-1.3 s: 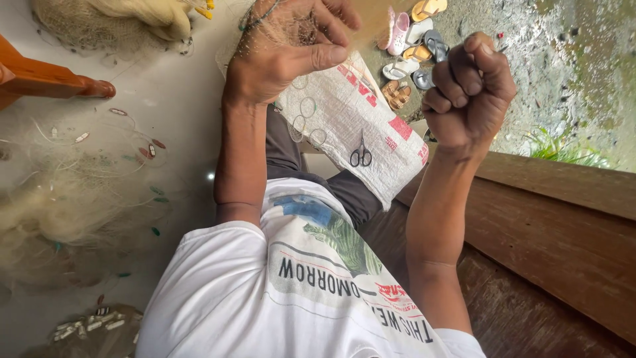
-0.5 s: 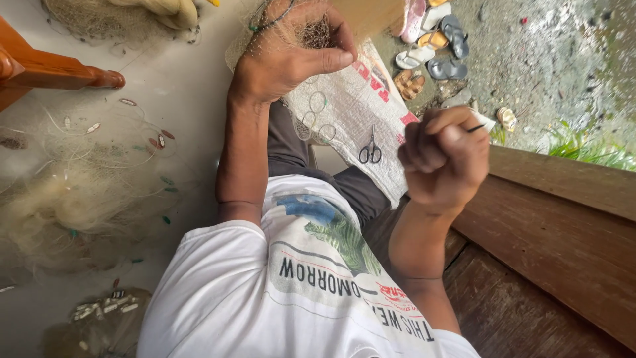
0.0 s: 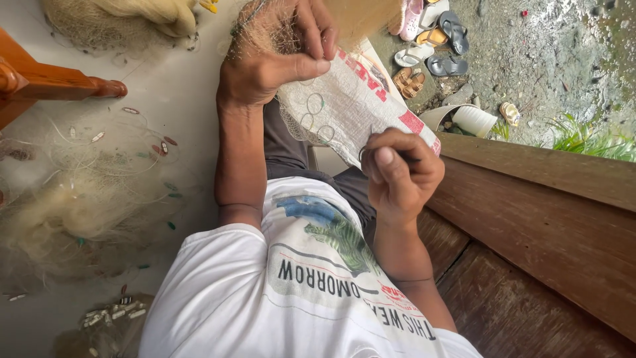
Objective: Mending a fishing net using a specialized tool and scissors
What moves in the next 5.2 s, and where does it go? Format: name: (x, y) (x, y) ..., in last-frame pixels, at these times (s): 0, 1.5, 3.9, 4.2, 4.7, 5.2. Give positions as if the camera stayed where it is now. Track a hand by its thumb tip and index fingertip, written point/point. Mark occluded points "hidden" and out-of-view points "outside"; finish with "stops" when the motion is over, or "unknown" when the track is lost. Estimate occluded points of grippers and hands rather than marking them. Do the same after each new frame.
fine beige fishing net: (278, 32) (286, 21) (288, 25) (301, 21) (315, 26) (319, 30)
slim dark netting needle: (402, 157) (385, 67) hidden (402, 100) (373, 122) (342, 123)
left hand: (330, 64)/(317, 56) (341, 40)/(344, 24) (337, 48)/(336, 60) (350, 51)/(347, 59) (360, 59)/(360, 63) (361, 68)/(360, 59)
right hand: (382, 149)/(372, 143) (354, 50)/(356, 56) (439, 126)/(449, 93) (368, 81)/(363, 92) (355, 88)/(354, 73) (330, 95)/(329, 62)

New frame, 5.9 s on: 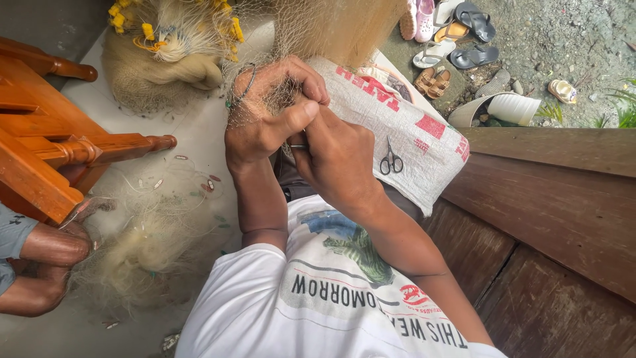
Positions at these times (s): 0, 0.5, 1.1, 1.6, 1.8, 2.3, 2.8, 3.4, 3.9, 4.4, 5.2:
fine beige fishing net: (276, 82) (280, 76) (285, 74) (268, 79) (267, 78) (261, 87) (266, 89) (301, 77) (284, 79) (271, 85) (255, 88)
slim dark netting needle: (298, 146) (292, 144) (311, 149) (330, 154) (349, 149) (412, 134) (422, 128) (318, 149) (327, 120) (373, 101) (341, 103)
left hand: (314, 101)/(316, 100) (311, 91)/(319, 97) (310, 91)/(316, 96) (299, 78)/(306, 93) (302, 83)/(307, 88) (302, 99)/(296, 98) (309, 105)/(307, 108) (304, 120)/(351, 112) (323, 93)/(338, 105) (308, 96)/(324, 116) (296, 95)/(314, 118)
right hand: (299, 134)/(300, 113) (292, 133)/(299, 125) (289, 133)/(297, 105) (307, 132)/(300, 111) (334, 140)/(325, 144) (407, 104)/(382, 115) (410, 98)/(391, 114) (311, 131)/(310, 127) (325, 157)/(333, 127) (365, 101)/(369, 68) (332, 109)/(337, 90)

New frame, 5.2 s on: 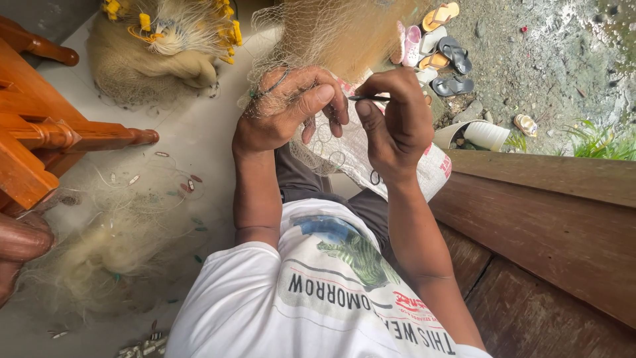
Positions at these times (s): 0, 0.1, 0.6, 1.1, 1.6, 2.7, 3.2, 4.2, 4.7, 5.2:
fine beige fishing net: (290, 76) (290, 77) (287, 74) (274, 71) (267, 74) (257, 79) (269, 92) (266, 95) stops
slim dark netting needle: (370, 98) (372, 98) (354, 112) (356, 91) (359, 74) (411, 104) (369, 86) (409, 141) (378, 163) (360, 175)
left hand: (331, 85)/(341, 111) (334, 86)/(343, 111) (329, 83)/(339, 102) (310, 77)/(322, 93) (295, 76)/(310, 92) (283, 90)/(308, 99) (315, 107)/(279, 99) (323, 105)/(303, 109) (319, 107)/(301, 107) (316, 106)/(295, 98)
right hand: (362, 102)/(366, 86) (368, 105)/(381, 83) (349, 138)/(347, 121) (396, 123)/(386, 109) (353, 72)/(337, 65) (427, 114)/(428, 100) (351, 97)/(355, 84) (384, 143)/(387, 142) (359, 167)/(357, 162) (338, 177)/(336, 175)

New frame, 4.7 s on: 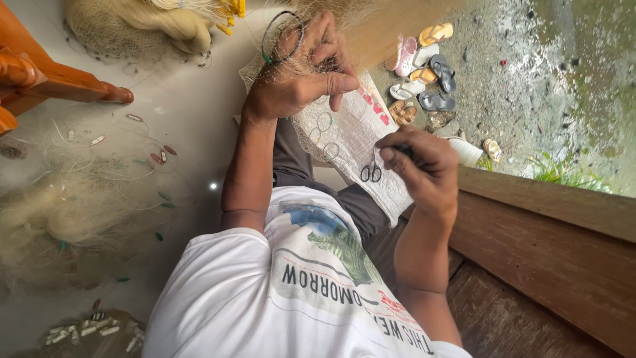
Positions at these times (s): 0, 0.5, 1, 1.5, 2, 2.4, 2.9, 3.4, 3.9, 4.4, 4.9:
fine beige fishing net: (306, 55) (303, 54) (301, 53) (296, 69) (281, 83) (284, 75) (289, 85) (299, 84) (309, 77) (304, 77) (304, 73)
slim dark netting needle: (401, 150) (378, 161) (380, 165) (440, 179) (495, 78) (467, 118) (369, 114) (380, 117) (390, 100) (385, 89) (410, 91)
left hand: (359, 81)/(340, 79) (357, 80)/(336, 68) (349, 78)/(337, 60) (341, 98)/(333, 50) (341, 128)/(296, 111) (338, 118)/(310, 105) (342, 119)/(303, 110) (348, 113)/(314, 108) (360, 88)/(350, 84) (352, 91)/(338, 94) (348, 86)/(324, 94)
right hand: (382, 152)/(379, 146) (357, 159)/(353, 158) (359, 164)/(355, 161) (422, 186)/(419, 188) (486, 82)/(486, 88) (450, 126)/(448, 132) (342, 116)/(342, 108) (362, 111)/(362, 115) (370, 95)/(370, 98) (367, 89)/(365, 93) (395, 96)/(392, 97)

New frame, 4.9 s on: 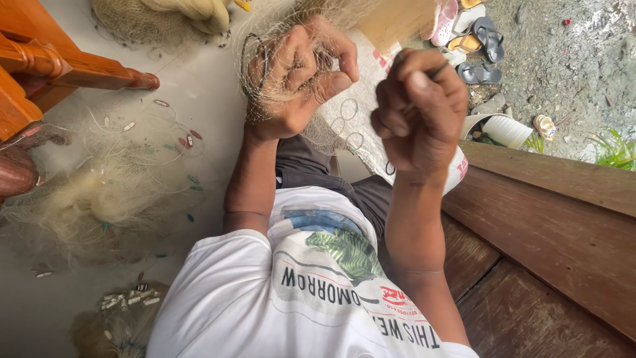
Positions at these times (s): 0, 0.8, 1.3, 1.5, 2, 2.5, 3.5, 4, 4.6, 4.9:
fine beige fishing net: (294, 58) (290, 66) (282, 44) (280, 30) (291, 20) (270, 34) (265, 42) (321, 49) (326, 43) (310, 30)
slim dark netting needle: hidden (525, 112) (519, 103) (497, 97) (546, 62) (578, 89) (521, 172) (630, 210) (477, 134) (410, 125)
left hand: (347, 71)/(321, 81) (342, 76)/(302, 86) (336, 59)/(302, 30) (330, 31)/(312, 36) outside outside outside/(219, 0) (336, 22)/(350, 17) (337, 5)/(339, 2) (337, 0)/outside
right hand: (410, 81)/(406, 83) (525, 103)/(507, 122) (481, 107)/(471, 115) (457, 111)/(451, 113) (474, 97)/(470, 104) (535, 101)/(526, 109) (405, 121)/(402, 128) (447, 135)/(438, 138) (433, 102)/(421, 96) (381, 109)/(375, 104)

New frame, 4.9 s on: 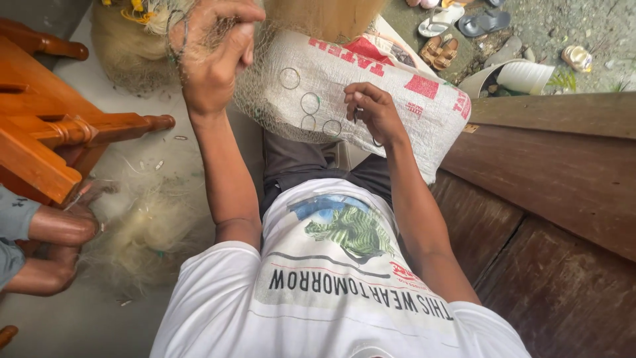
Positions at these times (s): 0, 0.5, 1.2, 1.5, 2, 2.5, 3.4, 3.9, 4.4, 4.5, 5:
fine beige fishing net: (237, 55) (234, 32) (241, 45) (252, 45) (251, 60) (249, 77) (245, 81) (241, 82) (238, 81) (237, 81) (236, 73)
slim dark netting needle: (356, 111) (339, 99) (314, 82) stops
black-handled scissors: (378, 139) (378, 139) (378, 139) (379, 128) (377, 135) (309, 113) (301, 97) (296, 98) (303, 100) (307, 99) (402, 121)
left hand: (251, 22)/(258, 19) (256, 15)/(266, 5) (277, 23)/(275, 12) (283, 32)/(281, 22) (290, 41)/(294, 35) (291, 51)/(292, 46) (286, 57)/(290, 51) (282, 60)/(285, 53) (284, 62)/(285, 56) (283, 62)/(284, 57) (245, 48)/(243, 42)
right hand: (353, 96)/(347, 93) (339, 93)/(336, 90) (381, 117)/(379, 114) (382, 139)/(387, 131) (379, 146)/(379, 129) (318, 136)/(298, 95) (311, 114)/(291, 83) (306, 115)/(288, 82) (308, 115)/(293, 91) (315, 117)/(299, 91) (400, 130)/(407, 122)

